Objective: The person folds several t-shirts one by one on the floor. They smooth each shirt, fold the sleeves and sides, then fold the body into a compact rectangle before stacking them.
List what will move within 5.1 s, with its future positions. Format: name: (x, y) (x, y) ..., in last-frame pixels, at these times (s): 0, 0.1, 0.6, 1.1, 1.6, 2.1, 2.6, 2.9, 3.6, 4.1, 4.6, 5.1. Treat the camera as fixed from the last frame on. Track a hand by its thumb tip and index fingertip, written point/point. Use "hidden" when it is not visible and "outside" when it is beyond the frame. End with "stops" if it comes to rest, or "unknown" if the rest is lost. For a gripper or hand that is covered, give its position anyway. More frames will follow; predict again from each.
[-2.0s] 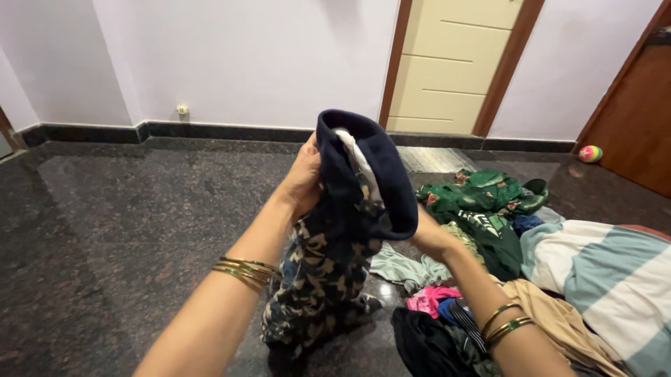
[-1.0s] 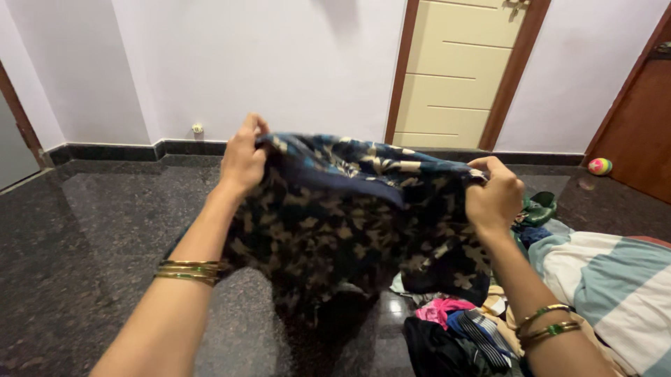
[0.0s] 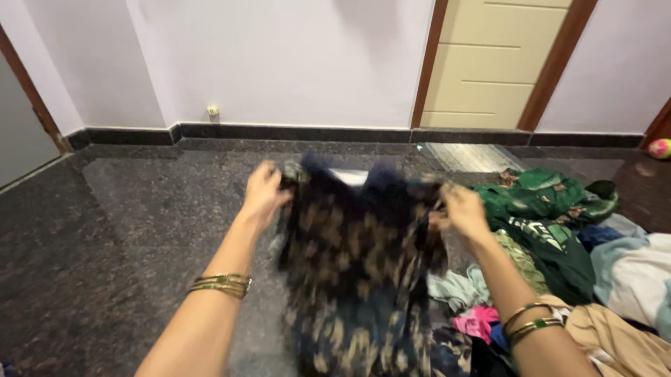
navy floral t-shirt: (359, 272) (371, 230) (294, 254) (262, 308) (269, 299) (277, 329) (279, 327) (273, 323) (270, 326) (267, 311) (274, 321) (274, 318)
left hand: (281, 167)/(284, 162) (268, 124)/(272, 113) (163, 206)/(166, 198) outside/(267, 352) outside/(201, 338) outside/(189, 367) outside outside/(169, 368) outside (151, 355)/(148, 350) (173, 347)/(163, 314) (209, 338)/(210, 330)
right hand: (436, 194)/(438, 198) (466, 152)/(460, 149) (297, 359)/(286, 336) (363, 330)/(354, 313) (373, 328)/(366, 318) outside/(405, 366) (420, 329)/(417, 334) (407, 333)/(408, 328) (397, 332)/(402, 333) (427, 304)/(423, 307) (422, 314)/(412, 320) (397, 337)/(398, 320)

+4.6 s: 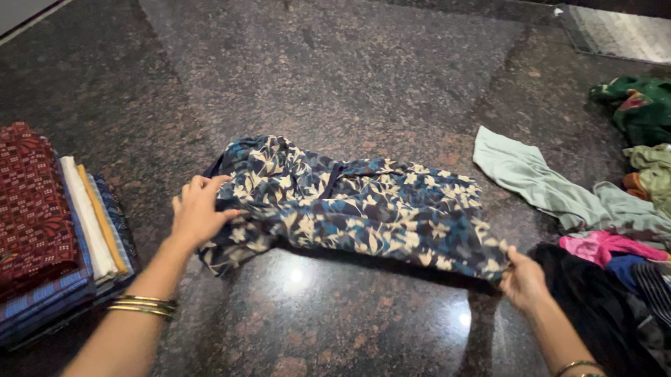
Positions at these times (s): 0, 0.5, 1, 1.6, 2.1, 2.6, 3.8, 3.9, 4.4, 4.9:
navy floral t-shirt: (341, 212) (342, 209) (363, 191) (392, 154) (369, 153) (362, 136) (342, 216) (343, 217) (343, 221) (366, 240)
left hand: (236, 213)/(226, 178) (272, 213)/(273, 205) (215, 163)/(221, 162) (155, 91)/(180, 72) outside (213, 171)/(225, 142) (266, 261)/(272, 247) (315, 297)/(313, 251) (285, 280)/(268, 243) (287, 333)/(273, 289)
right hand: (512, 244)/(495, 246) (479, 261)/(484, 244) (539, 248)/(534, 223) outside outside/(650, 56) (587, 180)/(570, 172) (459, 277)/(454, 273) (395, 273)/(398, 263) (496, 287)/(507, 265) (528, 307)/(538, 293)

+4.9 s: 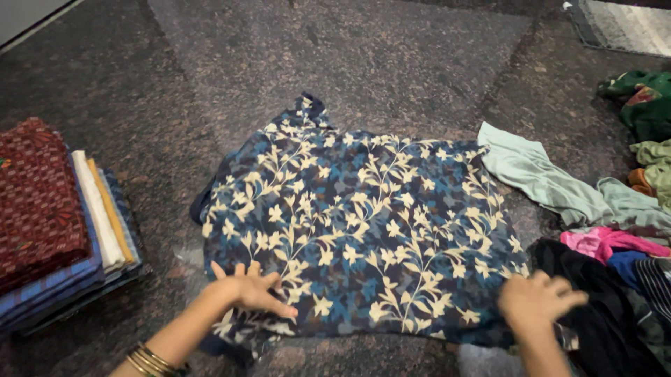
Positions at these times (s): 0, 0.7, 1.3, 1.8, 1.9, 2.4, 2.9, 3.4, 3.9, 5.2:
navy floral t-shirt: (362, 232) (361, 228) (330, 233) (328, 234) (332, 232) (338, 219) (347, 222) (347, 222) (347, 222) (343, 206)
left hand: (287, 318)/(274, 278) (279, 190)/(273, 169) (229, 196)/(226, 173) (314, 191)/(316, 171) (302, 184)/(310, 162) (295, 134)/(299, 122) (353, 201)/(348, 174) (244, 226)/(234, 195) (274, 281)/(267, 247) (206, 254)/(220, 242)
right hand: (515, 294)/(525, 281) (445, 191)/(465, 173) (459, 208)/(490, 200) (444, 166)/(452, 155) (439, 177)/(434, 159) (457, 155)/(451, 123) (377, 234)/(364, 211) (451, 219)/(461, 195) (357, 244)/(360, 215) (526, 230)/(521, 233)

